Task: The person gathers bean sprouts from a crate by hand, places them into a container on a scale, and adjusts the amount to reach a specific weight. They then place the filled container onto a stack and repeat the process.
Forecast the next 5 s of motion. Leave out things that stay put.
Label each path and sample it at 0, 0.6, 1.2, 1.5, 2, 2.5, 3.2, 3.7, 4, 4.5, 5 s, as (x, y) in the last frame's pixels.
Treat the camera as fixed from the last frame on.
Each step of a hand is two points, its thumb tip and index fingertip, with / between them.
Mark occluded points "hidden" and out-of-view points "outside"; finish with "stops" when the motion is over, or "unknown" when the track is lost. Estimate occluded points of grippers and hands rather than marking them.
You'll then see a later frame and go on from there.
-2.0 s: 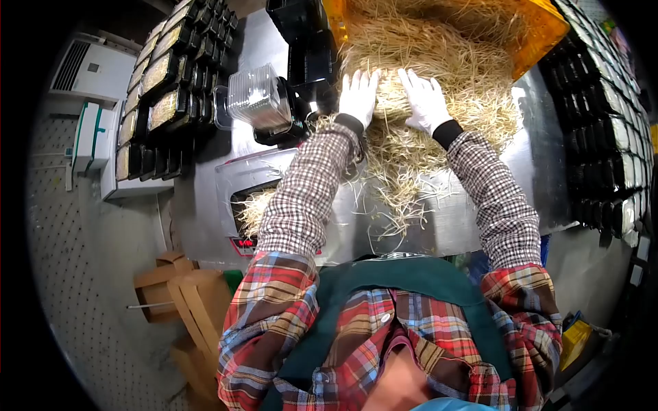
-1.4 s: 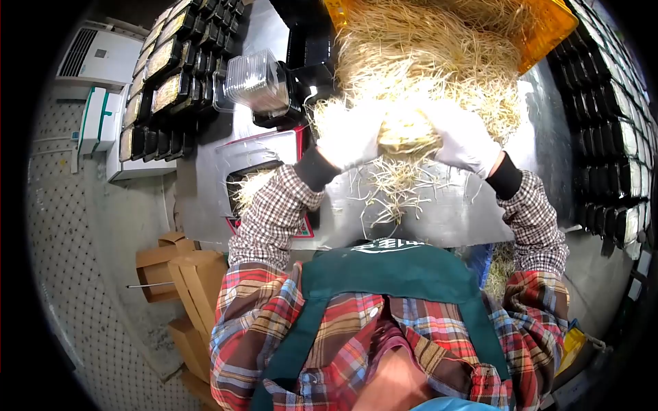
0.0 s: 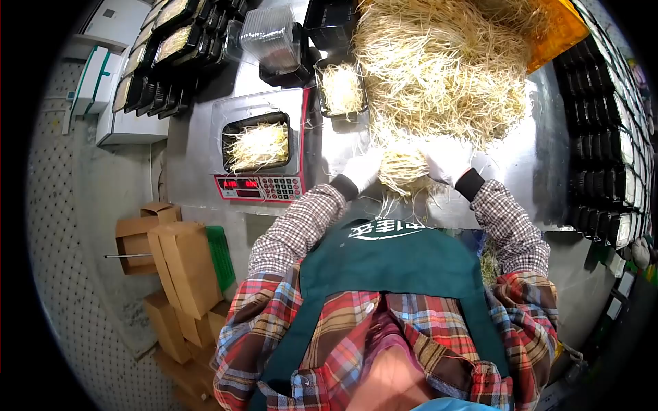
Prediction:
black plastic tray of bean sprouts: (257, 144) (257, 144) (257, 144) (257, 144) (257, 144) (257, 144) (237, 147) (264, 143) (263, 143) (250, 145) (235, 150)
large bunch of bean sprouts: (404, 164) (345, 167) stops
handful of bean sprouts: hidden (460, 136) (374, 133) (365, 136) (368, 139) (386, 116) (228, 147) (262, 138) (267, 137) (249, 146) (233, 150)
left hand: (382, 159)/(385, 154) (372, 162)/(379, 150) (370, 203)/(372, 176) (366, 203)/(368, 184) (253, 159)/(239, 128) (216, 138)/(205, 121) (229, 147)/(224, 129) (264, 154)/(256, 126) (265, 153)/(258, 124) (260, 152)/(257, 122) (221, 172)/(217, 133)
right hand: (432, 158)/(428, 151) (474, 150)/(470, 133) (378, 167)/(386, 110) (377, 152)/(381, 106) (381, 166)/(380, 114) (400, 141)/(400, 104) (252, 147)/(234, 127) (289, 125)/(281, 105) (315, 103)/(320, 101) (254, 149)/(244, 122) (268, 159)/(250, 109)

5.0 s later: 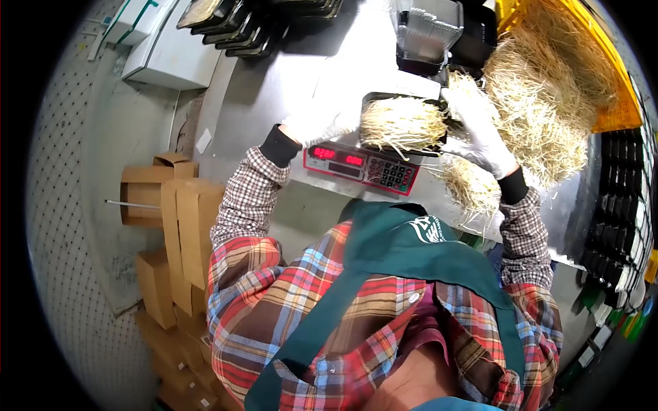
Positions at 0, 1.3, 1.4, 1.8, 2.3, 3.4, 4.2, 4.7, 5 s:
black plastic tray of bean sprouts: (404, 124) (399, 124) (401, 125) (399, 124) (397, 126) (383, 133) (391, 109) stops
clear plastic lid: hidden hidden hidden hidden hidden hidden (396, 8) (396, 8) outside
left hand: (353, 139)/(362, 94) (406, 143)/(411, 100) (406, 140)/(410, 99) (408, 120)/(403, 99) (392, 109)/(395, 101) (391, 159)/(391, 112) (399, 133)/(400, 85) (400, 15)/(382, 2) outside
right hand: (442, 148)/(448, 93) (436, 140)/(430, 121) (453, 135)/(440, 123) (428, 118)/(423, 89) (406, 115)/(403, 100) (394, 84)/(390, 75) (437, 88)/(431, 80) (478, 115)/(479, 105) (473, 114)/(472, 102)

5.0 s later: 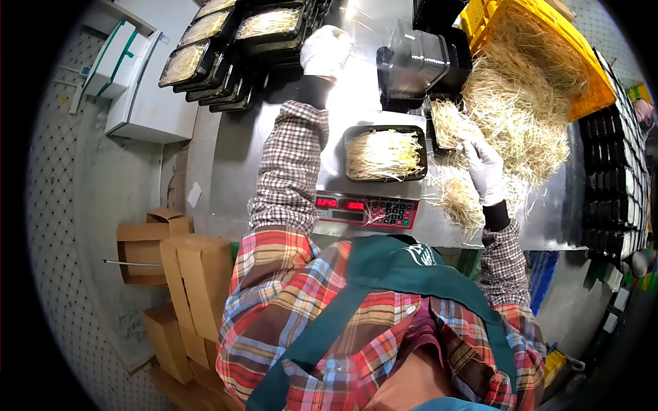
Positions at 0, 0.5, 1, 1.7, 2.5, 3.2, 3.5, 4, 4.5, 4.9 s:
black plastic tray of bean sprouts: (386, 153) (386, 153) (385, 157) (387, 150) (382, 153) (380, 155) (376, 154) (371, 150) (265, 10) (265, 9)
clear plastic lid: (347, 23) (384, 74) (384, 157) (387, 150) (383, 151) (381, 154) (376, 153) (369, 149) (264, 9) (265, 7)
left hand: (347, 34)/(340, 35) (351, 94)/(354, 88) (345, 159)/(341, 145) (386, 145)/(385, 116) (380, 149)/(369, 127) (353, 168)/(350, 168) (349, 170)/(346, 172) (370, 174)/(371, 172) (252, 18)/(257, 18) (250, 17)/(254, 28)
right hand: (462, 145)/(460, 134) (441, 73)/(447, 48) (415, 144)/(415, 133) (421, 123)/(423, 117) (415, 143)/(423, 140) (415, 142)/(418, 140) (368, 132)/(373, 107) (361, 125)/(361, 109) (435, 164)/(440, 146) (453, 193)/(459, 179)

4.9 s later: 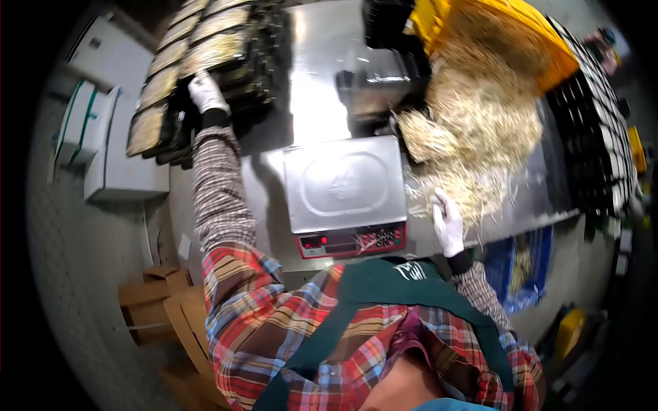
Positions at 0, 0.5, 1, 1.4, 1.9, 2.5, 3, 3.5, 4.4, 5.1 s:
black plastic tray of bean sprouts: (423, 137) (422, 139) (418, 131) (430, 150) (435, 166) (400, 174) (386, 182) (384, 182) (365, 180) (365, 180)
left hand: (201, 68)/(207, 78) (236, 84)/(230, 87) (404, 156)/(397, 146) (430, 156)/(421, 152) (419, 177)/(416, 179) (395, 204)/(394, 205) (391, 202)/(366, 165) (382, 190)/(376, 169) (447, 227)/(456, 185) (438, 191)/(435, 186)
right hand: (436, 206)/(439, 191) (418, 151)/(417, 158) (428, 153)/(446, 117) (470, 142)/(468, 128) (463, 161)/(471, 146) (428, 158)/(423, 144) (390, 193)/(379, 169) (394, 184)/(389, 165) (458, 222)/(469, 178) (483, 185)/(479, 179)

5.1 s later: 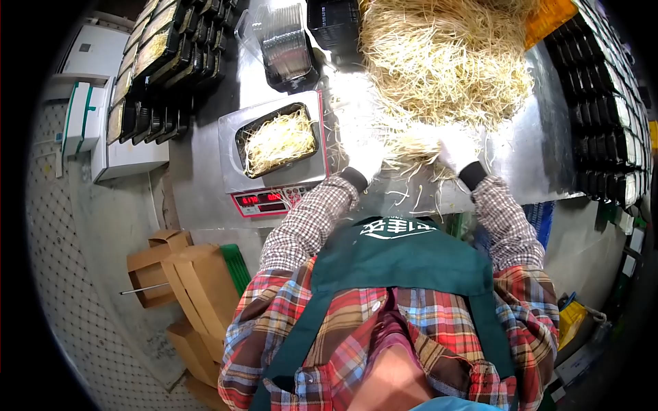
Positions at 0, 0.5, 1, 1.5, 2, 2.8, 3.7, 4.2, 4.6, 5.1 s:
handful of bean sprouts: (413, 144) (374, 143) (381, 148) (256, 148) (258, 145) (286, 132) (270, 142) (267, 147) (278, 137) (266, 144)
left hand: (380, 148)/(379, 143) (366, 194)/(365, 190) (309, 206)/(307, 205) (227, 135)/(238, 122) (265, 168)/(243, 124) (291, 138)/(289, 121) (263, 163)/(240, 128) (282, 159)/(261, 124) (279, 146)/(276, 123) (263, 168)/(242, 122)
right hand: (439, 144)/(436, 136) (395, 170)/(394, 120) (400, 137)/(393, 117) (280, 141)/(250, 119) (281, 159)/(246, 118) (307, 119)/(309, 111) (295, 108)/(280, 98) (269, 151)/(252, 136) (298, 128)/(278, 115) (317, 148)/(308, 106)

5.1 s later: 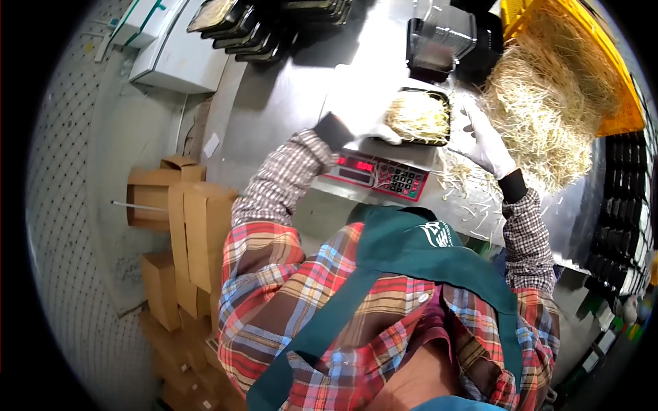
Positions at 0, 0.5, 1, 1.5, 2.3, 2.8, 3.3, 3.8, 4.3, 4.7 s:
clear plastic lid: hidden hidden hidden hidden hidden hidden (418, 12) (418, 12) outside (308, 15)
left hand: (395, 135)/(402, 81) (424, 133)/(425, 93) (433, 124)/(435, 107) (409, 107)/(410, 95) (349, 105)/(346, 84) (420, 124)/(415, 95) (410, 127)/(414, 98) (414, 84)/(417, 51) outside (279, 35)/(277, 23)
right hand: (453, 142)/(461, 105) (488, 141)/(489, 131) (456, 129)/(455, 122) (428, 116)/(427, 95) (459, 113)/(461, 93) (434, 114)/(430, 94) (482, 134)/(487, 109) (444, 107)/(442, 84) (461, 137)/(461, 120) (474, 145)/(476, 136)

